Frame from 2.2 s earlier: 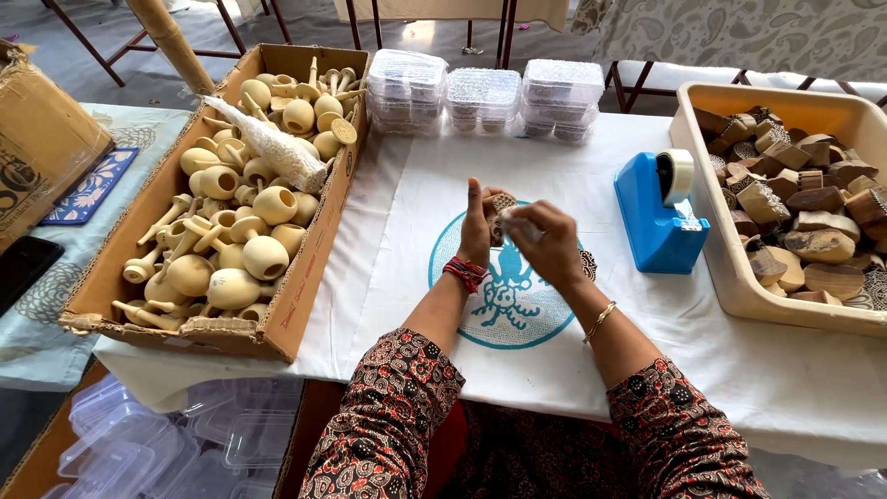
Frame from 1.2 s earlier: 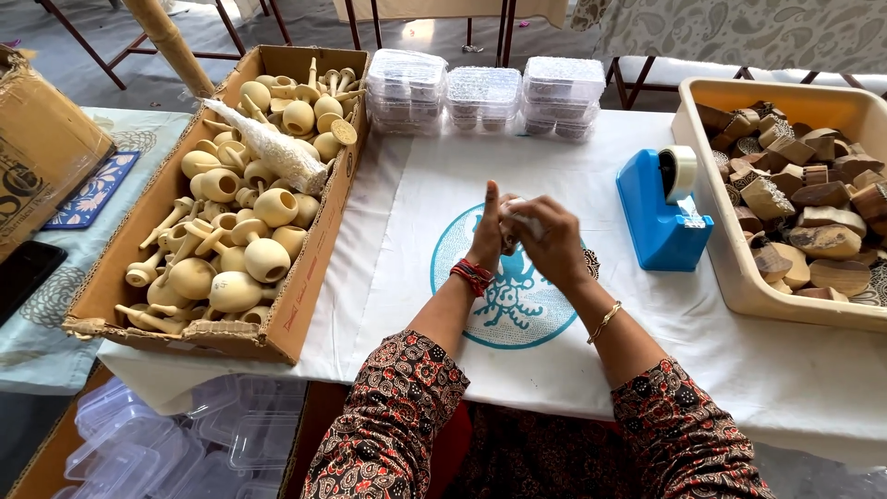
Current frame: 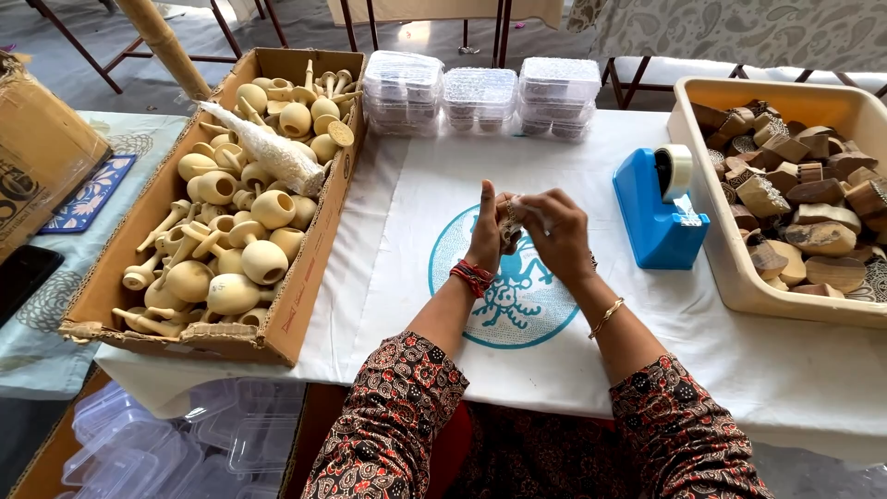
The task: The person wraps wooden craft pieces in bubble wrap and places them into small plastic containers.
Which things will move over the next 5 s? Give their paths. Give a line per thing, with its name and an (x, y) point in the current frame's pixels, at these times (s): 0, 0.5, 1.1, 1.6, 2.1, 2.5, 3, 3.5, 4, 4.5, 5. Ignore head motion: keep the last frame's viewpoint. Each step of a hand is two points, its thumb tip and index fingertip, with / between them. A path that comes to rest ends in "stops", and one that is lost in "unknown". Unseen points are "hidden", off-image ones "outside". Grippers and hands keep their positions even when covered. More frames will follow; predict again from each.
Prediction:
small carved wooden printing block: (506, 216) (500, 210) (496, 206) (499, 208) (504, 211) (507, 210) (528, 222) (483, 210) (504, 215) stops
small white wiping cloth: (524, 212) (507, 221) (503, 225) (504, 225) (511, 224) (514, 223) (543, 205) (510, 215) (520, 219) (532, 207) (537, 208)
left hand: (482, 183)/(521, 209) (470, 183)/(512, 199) (459, 182)/(504, 194) (467, 182)/(509, 199) (471, 182)/(516, 205) (479, 182)/(521, 210) (527, 216)/(529, 198) (455, 178)/(498, 196) (492, 184)/(517, 202) (498, 185)/(518, 197) (485, 183)/(502, 189)
right hand: (518, 213)/(517, 201) (502, 234)/(496, 220) (495, 240)/(489, 225) (503, 237)/(497, 225) (504, 239)/(498, 228) (506, 232)/(499, 219) (533, 203)/(536, 194) (506, 223)/(504, 207) (513, 223)/(505, 206) (518, 209)/(518, 192) (525, 207)/(518, 198)

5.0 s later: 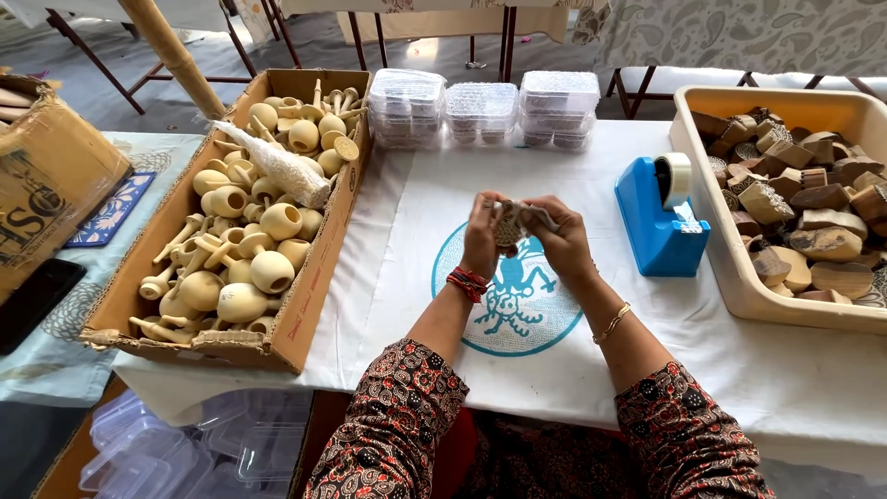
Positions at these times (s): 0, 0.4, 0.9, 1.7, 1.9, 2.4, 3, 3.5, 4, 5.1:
small carved wooden printing block: (506, 223) (515, 229) (515, 216) (497, 218) (506, 219) (505, 213) (528, 218) (519, 216) (505, 213) (503, 217)
small white wiping cloth: (536, 216) (540, 222) (539, 223) (516, 220) (536, 211) (542, 209) (551, 206) (541, 208) (517, 223) (511, 231)
left hand: (485, 194)/(502, 199) (522, 211)/(508, 209) (522, 210)/(509, 212) (481, 195)/(498, 200) (487, 194)/(505, 201) (512, 202)/(502, 202) (522, 205)/(527, 193) (510, 197)/(519, 197) (496, 194)/(506, 200) (491, 198)/(503, 203)
right hand: (525, 216)/(518, 207) (523, 217)/(518, 211) (524, 222)/(520, 214) (508, 231)/(503, 215) (521, 215)/(521, 202) (531, 210)/(530, 200) (545, 209)/(541, 196) (538, 209)/(537, 198) (508, 226)/(506, 214) (504, 237)/(500, 223)

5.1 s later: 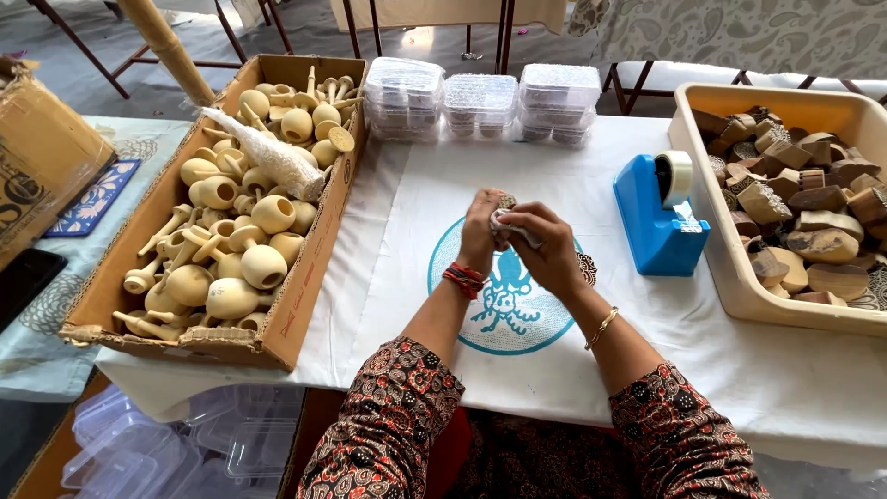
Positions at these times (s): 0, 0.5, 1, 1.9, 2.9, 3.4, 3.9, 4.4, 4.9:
small carved wooden printing block: (503, 211) (499, 210) (494, 207) (505, 209) (498, 209) (491, 213) (499, 222) (516, 222) (507, 238)
small white wiping cloth: (511, 226) (516, 221) (512, 220) (517, 221) (511, 237) (505, 238) (514, 233) (563, 205) (574, 255)
left hand: (491, 191)/(504, 196) (488, 190)/(503, 197) (476, 183)/(494, 189) (493, 190)/(508, 199) (466, 186)/(502, 194) (454, 189)/(497, 200) (470, 188)/(510, 210) (533, 232)/(526, 214) (517, 234)/(493, 198)
right hand: (504, 231)/(501, 217) (511, 225)/(507, 209) (507, 228)/(503, 211) (513, 223)/(510, 207) (502, 237)/(498, 217) (498, 242)/(490, 221) (503, 237)/(497, 220) (546, 197)/(548, 190) (564, 288)/(567, 246)

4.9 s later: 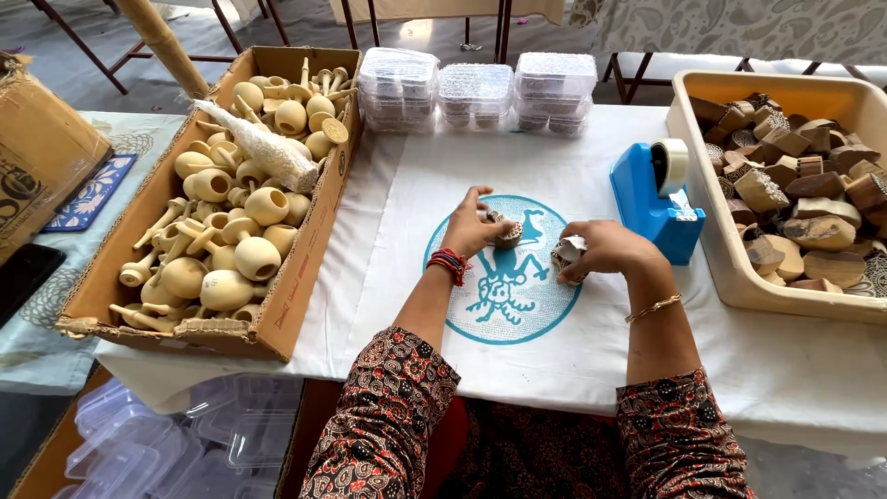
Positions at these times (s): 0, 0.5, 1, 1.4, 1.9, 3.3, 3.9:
carved wooden printing block: (568, 261) (549, 202) (511, 214) (506, 215) (500, 215) (510, 214) (486, 203)
small white wiping cloth: (571, 247) (563, 198) (549, 190) (525, 205) (531, 204) (535, 207) (515, 219)
left hand: (514, 226)/(490, 190) (501, 184)/(503, 172) (489, 178)/(528, 196) (494, 183)/(524, 195) (490, 179)/(520, 188) (498, 184)/(525, 195) (458, 178)/(497, 180)
right hand: (561, 280)/(564, 238) (532, 223)/(542, 181) (525, 195)/(539, 176) (516, 218)/(508, 187) (520, 208)/(516, 187) (521, 207)/(519, 188) (499, 218)/(503, 199)

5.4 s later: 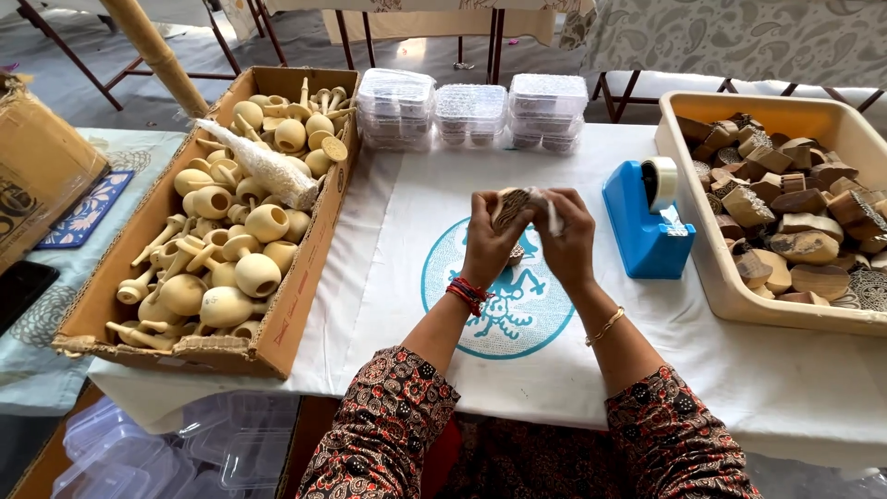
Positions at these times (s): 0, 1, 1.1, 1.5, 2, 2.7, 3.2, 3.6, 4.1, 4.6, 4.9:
carved wooden printing block: (511, 209) (514, 213) (515, 214) (515, 211) (482, 235) (460, 255) (460, 255) (460, 255) (460, 255) (460, 255) hidden
small white wiping cloth: (547, 211) (532, 221) (548, 215) (550, 217) (550, 215) (555, 208) (548, 210) (555, 204) (521, 224) (547, 215) (535, 221)
clear hinged plastic container: hidden hidden hidden hidden hidden hidden hidden outside (483, 253) (521, 192) (518, 182)
left hand: (527, 213)/(506, 199) (517, 215)/(514, 197) (516, 224)/(514, 197) (519, 222)/(512, 201) (482, 230)/(468, 208) (165, 483)/(131, 477) (258, 437)/(195, 461) outside (451, 241)/(455, 229) (512, 182)/(494, 165) (502, 174)/(504, 183)
right hand: (530, 207)/(535, 193) (524, 224)/(521, 200) (537, 209)/(538, 193) (541, 215)/(541, 198) (546, 211)/(544, 196) (550, 209)/(546, 199) (545, 210)/(543, 204) (554, 206)/(550, 196) (532, 207)/(514, 209) (557, 202)/(545, 196) (598, 186)/(590, 190)

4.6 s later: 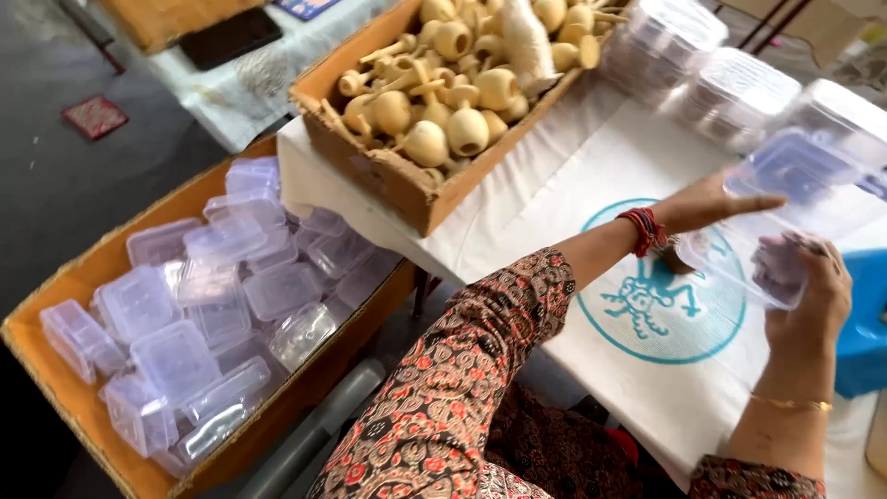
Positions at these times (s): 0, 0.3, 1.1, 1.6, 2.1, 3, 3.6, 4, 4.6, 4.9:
small white wiping cloth: (783, 259) (768, 258) (725, 255) (723, 266) (724, 259) (784, 249) (747, 259) (734, 257) (745, 254) (752, 243)
clear hinged plastic container: (769, 218) (762, 205) (785, 219) (797, 230) (797, 225) (802, 219) (786, 210) (801, 232) (815, 203) (818, 201)
left hand: (773, 202)/(753, 171) (756, 186)/(740, 195) (752, 190)/(747, 211) (767, 195)/(755, 221) (769, 189)/(751, 219) (776, 190)/(768, 205) (755, 177)/(755, 204) (768, 187)/(758, 219) (775, 172)/(776, 192) (766, 210)/(778, 217)
right hand: (810, 254)/(801, 239) (848, 266)/(831, 263) (718, 250)/(723, 233) (711, 262)/(721, 236) (725, 254)/(734, 225) (790, 242)/(798, 236) (743, 263)/(737, 260) (728, 247)/(729, 236) (739, 244)/(755, 247) (731, 243)/(728, 241)

